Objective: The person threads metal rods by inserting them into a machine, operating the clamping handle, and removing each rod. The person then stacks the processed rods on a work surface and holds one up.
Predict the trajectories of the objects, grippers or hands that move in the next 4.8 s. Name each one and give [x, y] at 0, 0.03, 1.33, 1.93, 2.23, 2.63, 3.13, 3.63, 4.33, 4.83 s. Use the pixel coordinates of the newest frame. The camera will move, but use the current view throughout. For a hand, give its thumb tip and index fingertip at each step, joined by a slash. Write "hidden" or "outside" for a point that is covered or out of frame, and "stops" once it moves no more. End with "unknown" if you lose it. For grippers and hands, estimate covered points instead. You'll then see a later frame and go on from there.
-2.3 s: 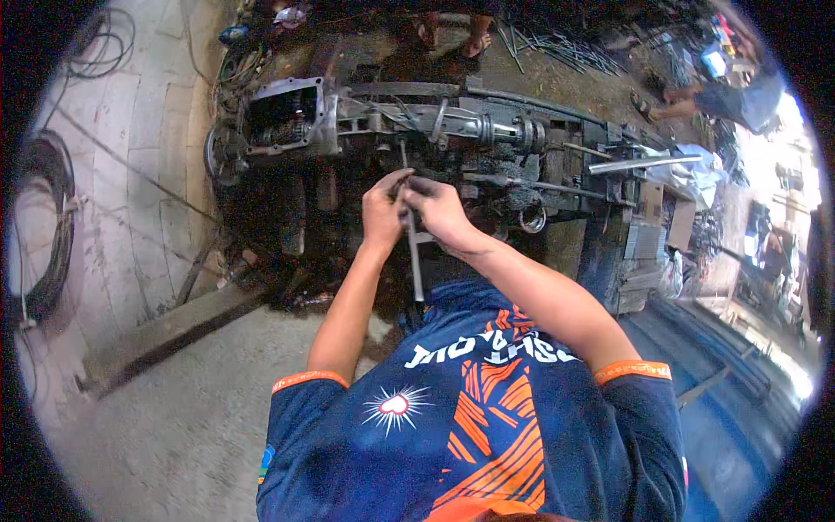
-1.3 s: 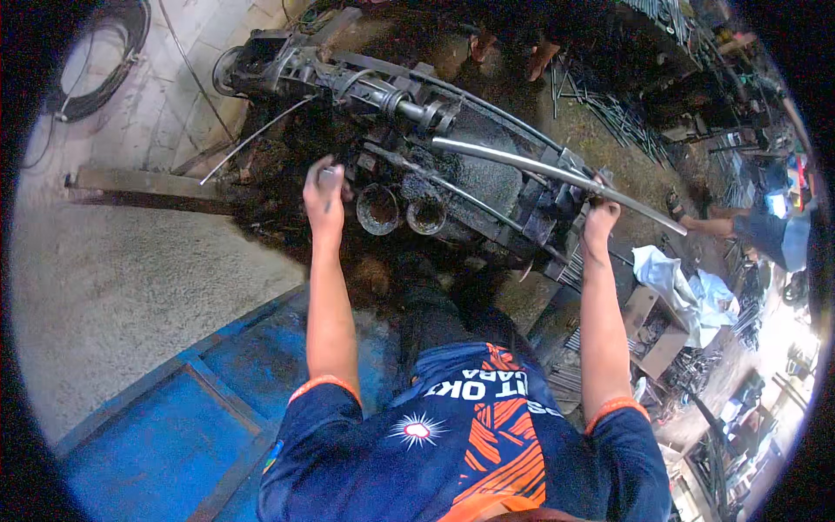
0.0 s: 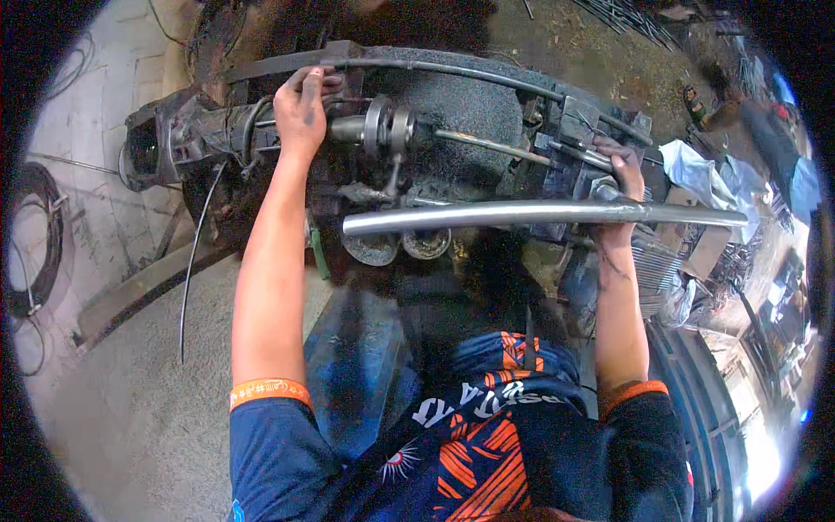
long silver clamping handle: [581, 213] [581, 213] [581, 213] [581, 213] [581, 213] [616, 198] [613, 183] [608, 173] [602, 164] [600, 165]
small oil brush: hidden hidden hidden hidden hidden [568, 219] [485, 226] [447, 166] [453, 156] [456, 161]
left hand: [316, 69]/[333, 72] [316, 68]/[333, 71] [335, 63]/[342, 72] [329, 52]/[336, 56] [370, 70]/[364, 55] [504, 153]/[452, 124] [490, 132]/[424, 144] [491, 141]/[433, 141] stops
right hand: [616, 157]/[600, 147] [616, 156]/[600, 146] [610, 159]/[591, 150] [586, 175]/[598, 160] [555, 252]/[564, 230] [556, 231]/[565, 220] [497, 258]/[497, 236] [453, 202]/[447, 159] [459, 190]/[452, 151] [460, 200]/[456, 165]

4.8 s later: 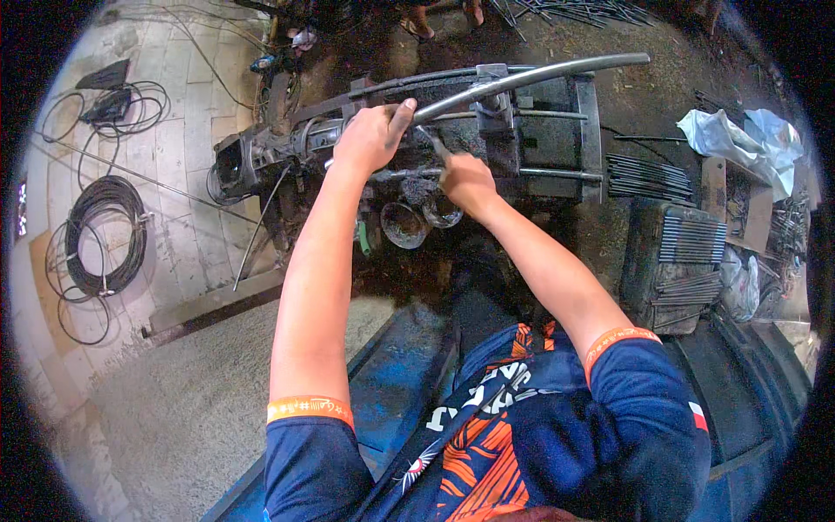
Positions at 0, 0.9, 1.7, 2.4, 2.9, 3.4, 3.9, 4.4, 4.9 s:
long silver clamping handle: [491, 86] [488, 89] [487, 90] [485, 89] [480, 86] [471, 81] [469, 77] [485, 79] [490, 78]
small oil brush: [436, 145] [442, 154] [447, 159] [449, 144] [554, 204] [567, 187] hidden hidden hidden
left hand: [414, 104]/[398, 125] [415, 107]/[405, 115] [411, 104]/[397, 123] [412, 105]/[398, 118] [408, 104]/[393, 119] [431, 255]/[428, 252] [391, 279]/[392, 277] [384, 236]/[370, 234] [390, 238]/[377, 234]
right hand: [446, 173]/[438, 149] [452, 182]/[443, 152] [460, 188]/[450, 159] [455, 174]/[446, 142] [558, 233]/[560, 211] [558, 205]/[560, 198] [454, 71]/[454, 58] [461, 76]/[474, 62] [460, 73]/[476, 53]

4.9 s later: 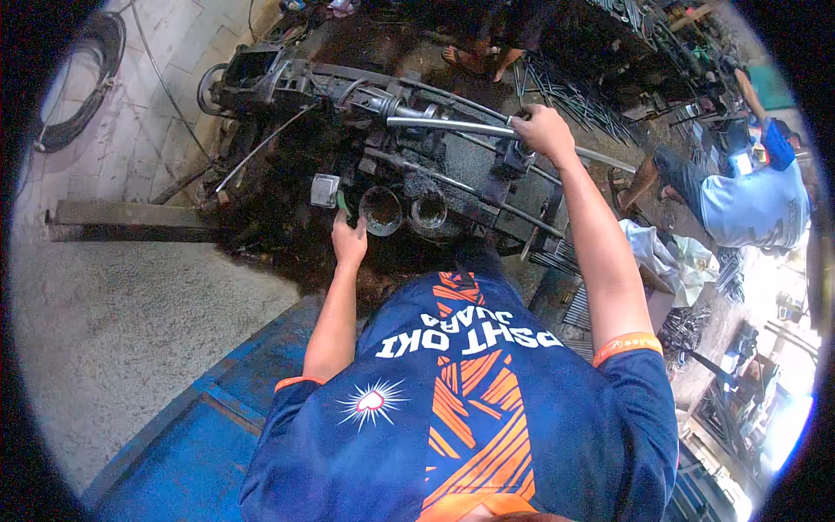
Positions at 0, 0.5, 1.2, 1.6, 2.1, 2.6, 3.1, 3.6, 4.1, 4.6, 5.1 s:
right hand: [512, 120]/[525, 113] [509, 120]/[520, 106] [507, 119]/[518, 110] [506, 118]/[518, 109] [505, 118]/[515, 110] [505, 117]/[517, 108] [503, 118]/[513, 108] stops

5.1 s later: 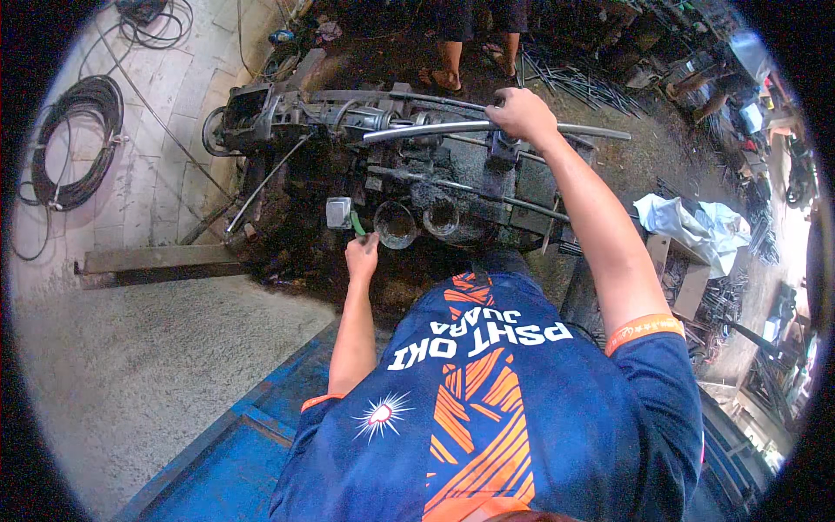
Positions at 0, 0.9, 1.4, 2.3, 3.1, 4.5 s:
long silver clamping handle: [500, 125] [499, 126] [497, 126] [493, 125] [491, 121] [441, 106]
long thin metal lever rod: [264, 180] [264, 180] [264, 180] [264, 180] [264, 180] [253, 149]
left hand: [376, 234]/[373, 241] [377, 234]/[373, 238] [376, 235]/[371, 238] [361, 234]/[356, 236] [372, 231]/[372, 235] [223, 108]/[221, 102]
right hand: [491, 110]/[499, 99] [488, 108]/[499, 98] [487, 107]/[497, 99] [488, 109]/[500, 102] [487, 108]/[500, 106] [252, 136]/[251, 139]

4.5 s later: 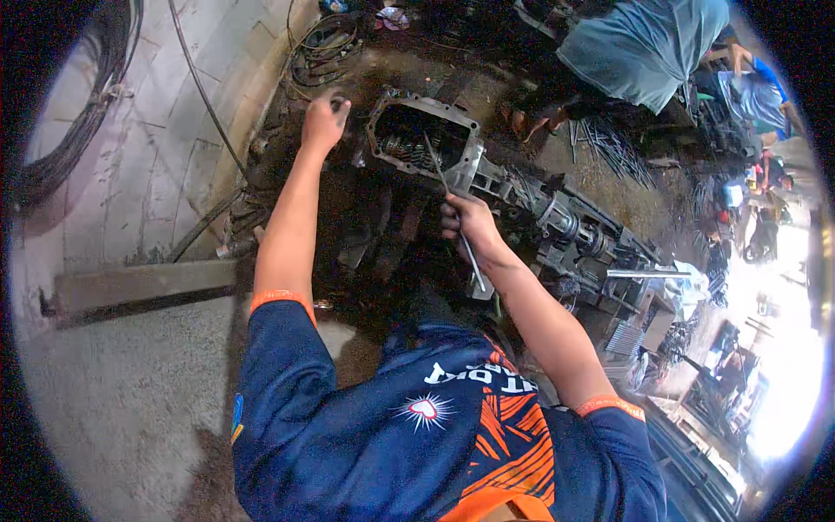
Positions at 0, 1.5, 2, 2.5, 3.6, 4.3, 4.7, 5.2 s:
long silver clamping handle: [650, 274] [650, 274] [650, 274] [650, 274] [650, 274] [650, 274] [639, 258] [642, 256]
long thin metal lever rod: [455, 215] [526, 182] [522, 156] [525, 152] [533, 292] [521, 291] [514, 291] [514, 291]
green switch lever: hidden [497, 302] [497, 302] [497, 302] [497, 302] [497, 302] [471, 289] [516, 311]
left hand: [347, 101]/[338, 89] [354, 106]/[351, 97] [356, 102]/[357, 90] [357, 113]/[348, 101] [520, 253]/[526, 242] [511, 271]/[504, 249] [480, 291]/[462, 293] [525, 304]/[513, 297]
right hand: [451, 195]/[449, 197] [516, 199]/[516, 194] [504, 168]/[504, 170] [513, 167]/[500, 161] [528, 281]/[521, 267] [568, 269]/[567, 250] [642, 244]/[641, 240] [642, 244]/[639, 239]

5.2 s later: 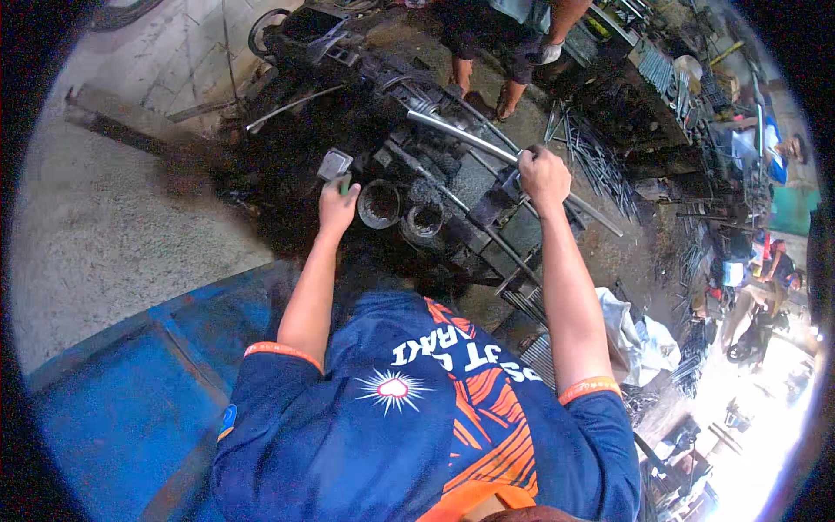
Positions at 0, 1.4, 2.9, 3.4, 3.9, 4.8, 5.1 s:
long silver clamping handle: [524, 163] [527, 167] [528, 174] [534, 173] stops
left hand: [357, 183]/[351, 176] [359, 205]/[348, 196] [378, 215]/[372, 205] [369, 213]/[366, 206] stops
right hand: [529, 152]/[533, 157] [528, 152]/[537, 160] [534, 160]/[544, 170] [532, 165]/[545, 174] [534, 167]/[544, 170] [539, 159]/[550, 158] [539, 160]/[551, 160]

